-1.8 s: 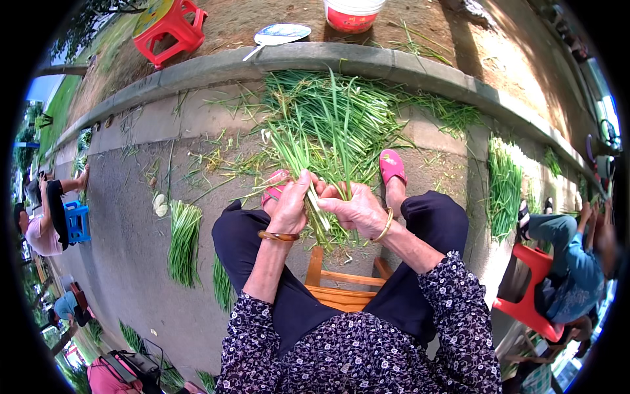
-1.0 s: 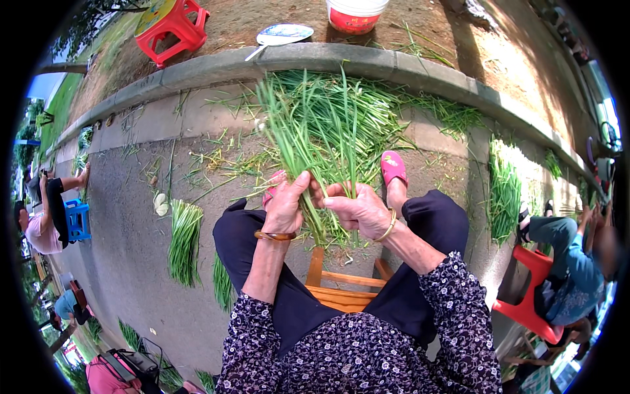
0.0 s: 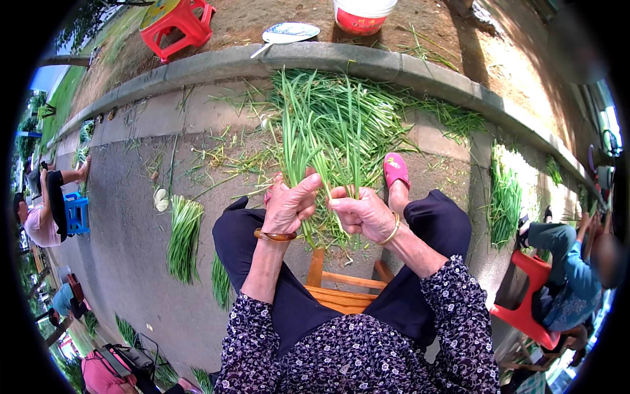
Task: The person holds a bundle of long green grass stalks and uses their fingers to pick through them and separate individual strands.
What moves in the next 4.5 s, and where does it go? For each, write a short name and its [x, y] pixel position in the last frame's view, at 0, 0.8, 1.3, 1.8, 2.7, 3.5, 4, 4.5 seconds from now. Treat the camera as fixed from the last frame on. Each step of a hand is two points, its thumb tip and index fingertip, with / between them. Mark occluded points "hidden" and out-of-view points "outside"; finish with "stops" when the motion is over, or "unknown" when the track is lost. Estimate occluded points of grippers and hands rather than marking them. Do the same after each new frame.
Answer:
bundle of green stalks with yellowed leaves: [295, 165] [279, 165] [294, 165] [313, 174] [214, 187] [313, 177] [306, 174] [310, 172]
bundle of clean long green stalks: [351, 165] [350, 167] [353, 163] [355, 158] [364, 160] [365, 152] [359, 150] [356, 149]
left hand: [315, 177]/[312, 174] [299, 171]/[308, 173] [315, 180]/[313, 178] [333, 199]/[328, 193] [213, 173]/[224, 163] [329, 189]/[338, 194] [331, 193]/[333, 187] [335, 191]/[336, 183]
right hand: [334, 201]/[333, 198] [336, 200]/[334, 209] [338, 193]/[337, 199] [338, 187]/[340, 189] [354, 180]/[359, 184] [353, 166]/[357, 169] [360, 155]/[347, 164] [356, 157]/[334, 161]

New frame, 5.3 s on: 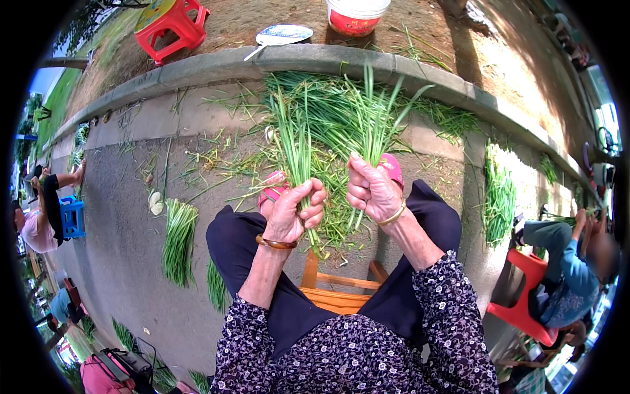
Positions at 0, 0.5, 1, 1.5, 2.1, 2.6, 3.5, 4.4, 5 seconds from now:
bundle of green stalks with yellowed leaves: [298, 169] [316, 173] [300, 172] [286, 170] [297, 173] [295, 170] stops
bundle of clean long green stalks: [372, 146] [349, 154] [360, 149] [364, 147] [360, 150] [347, 155] [379, 147] [361, 152] [354, 154]
left hand: [305, 180]/[319, 186] [325, 192]/[335, 201] [316, 185]/[326, 190] [301, 181]/[309, 188] [324, 194]/[326, 197] [322, 190]/[324, 192] [314, 188]/[316, 184] stops
right hand: [358, 155]/[352, 166] [331, 176]/[333, 183] [342, 168]/[349, 175] [347, 165]/[354, 173] [341, 167]/[342, 173] [330, 182]/[328, 185] [363, 153]/[361, 163] [343, 166]/[335, 166] [338, 171]/[332, 174]

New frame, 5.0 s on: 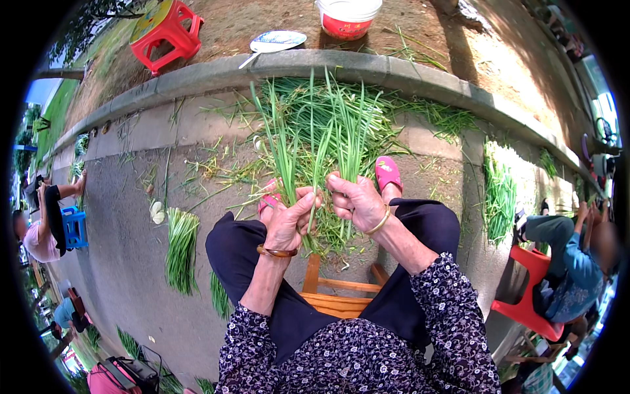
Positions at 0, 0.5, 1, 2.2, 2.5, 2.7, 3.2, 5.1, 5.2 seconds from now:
bundle of green stalks with yellowed leaves: [287, 179] [292, 182] [301, 182] [292, 177] [294, 179] [297, 182] [240, 184] [275, 182] [275, 182]
bundle of clean long green stalks: [348, 160] [345, 164] [338, 165] [326, 172] [316, 172] [327, 171] [341, 165] [356, 161] [355, 159]
left hand: [310, 194]/[317, 192] [316, 194]/[322, 194] [326, 201]/[324, 203] [295, 180]/[318, 180] [299, 183]/[320, 182] [303, 184]/[319, 182] [251, 180]/[266, 179] [295, 188]/[294, 184] [295, 188]/[293, 185]
right hand: [333, 176]/[328, 180] [334, 174]/[322, 183] [330, 175]/[314, 181] [313, 204]/[312, 204] [310, 212]/[309, 206] [314, 203]/[311, 196] [324, 194]/[322, 188] [343, 175]/[341, 187] [342, 175]/[341, 187]

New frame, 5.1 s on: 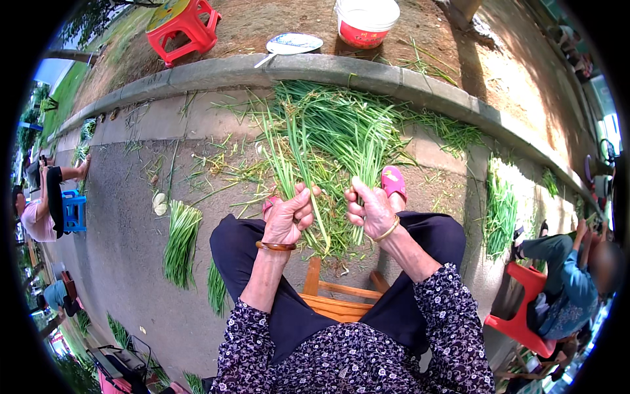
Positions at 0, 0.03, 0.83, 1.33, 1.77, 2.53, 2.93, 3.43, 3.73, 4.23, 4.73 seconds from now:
bundle of green stalks with yellowed leaves: [286, 182] [286, 182] [288, 183] [280, 182] [291, 184] [303, 185] [302, 184] [301, 184] [305, 188] [302, 184] [287, 181]
bundle of clean long green stalks: [367, 167] [367, 165] [334, 176] [345, 171] [348, 172] [342, 178] [356, 166] [345, 172] [330, 176] [339, 175] [348, 171]
left hand: [306, 190]/[305, 186] [306, 190]/[304, 186] [305, 189]/[301, 185] [300, 186]/[298, 184] [314, 192]/[311, 191] [323, 199]/[324, 202] [306, 184]/[325, 188] [305, 184]/[323, 183] [311, 186]/[330, 184] [310, 184]/[327, 186] [311, 186]/[313, 194]
right hand: [353, 181]/[351, 192] [353, 181]/[350, 192] [323, 211]/[326, 215] [340, 191]/[332, 201] [340, 188]/[329, 196] [335, 194]/[324, 204] [346, 182]/[339, 193] [329, 202]/[326, 205] [320, 216]/[319, 210] [325, 208]/[324, 205] [330, 202]/[329, 199]

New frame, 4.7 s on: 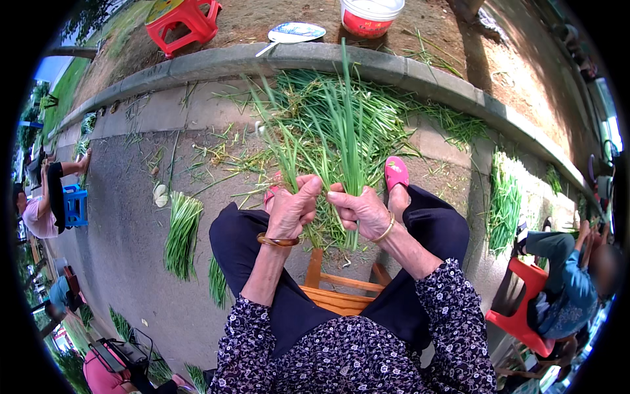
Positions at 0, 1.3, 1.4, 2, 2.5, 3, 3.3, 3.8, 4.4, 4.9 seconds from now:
bundle of green stalks with yellowed leaves: [289, 172] [290, 173] [295, 174] [296, 179] [299, 180] [296, 173] [302, 179] [304, 182] [307, 186] [289, 182]
left hand: [314, 178]/[316, 186] [314, 182]/[315, 189] [317, 184]/[320, 191] [326, 192]/[323, 189] [330, 199]/[322, 187] [302, 175]/[321, 181] [306, 178]/[329, 184] [306, 177]/[329, 176] [312, 182]/[329, 185] [303, 177]/[316, 185]
right hand: [333, 194]/[333, 192] [342, 186]/[332, 194] [342, 185]/[331, 194] [337, 187]/[332, 197] [336, 192]/[332, 196] [339, 184]/[331, 192] [346, 178]/[339, 189] [341, 186]/[338, 191] [328, 200]/[327, 197] [333, 194]/[332, 192]

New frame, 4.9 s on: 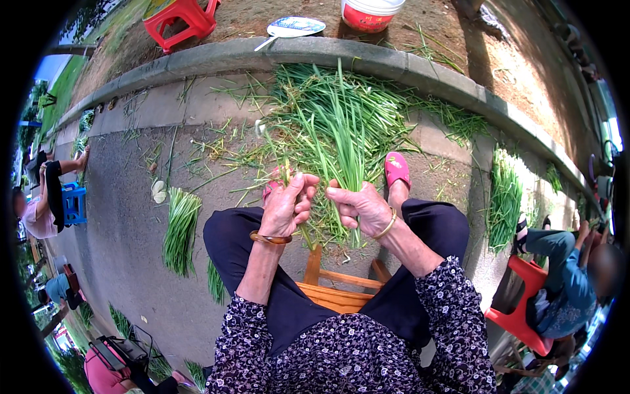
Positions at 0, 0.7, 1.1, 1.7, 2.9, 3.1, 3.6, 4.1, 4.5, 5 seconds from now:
bundle of green stalks with yellowed leaves: [286, 177] [290, 182] [289, 182] [293, 185] [285, 190] [282, 188] [287, 191] [292, 176] hidden hidden
bundle of clean long green stalks: [348, 163] [339, 167] [336, 171] [340, 171] [344, 159] [357, 147] [401, 140] [404, 148] [357, 163] [335, 166]
left hand: [301, 173]/[314, 180] [318, 184]/[318, 183] [317, 182]/[316, 188] [322, 189]/[320, 192] [281, 163]/[306, 174] [277, 162]/[302, 175] [273, 161]/[301, 180] [293, 157]/[316, 171] [339, 212]/[340, 189] [347, 210]/[358, 191]
right hand: [331, 190]/[331, 188] [325, 201]/[326, 198] [326, 196]/[325, 201] [331, 188]/[316, 194] [347, 173]/[324, 176] [363, 162]/[339, 160] [404, 157]/[381, 150] [403, 166]/[384, 169] [363, 192]/[350, 206] [342, 204]/[351, 223]

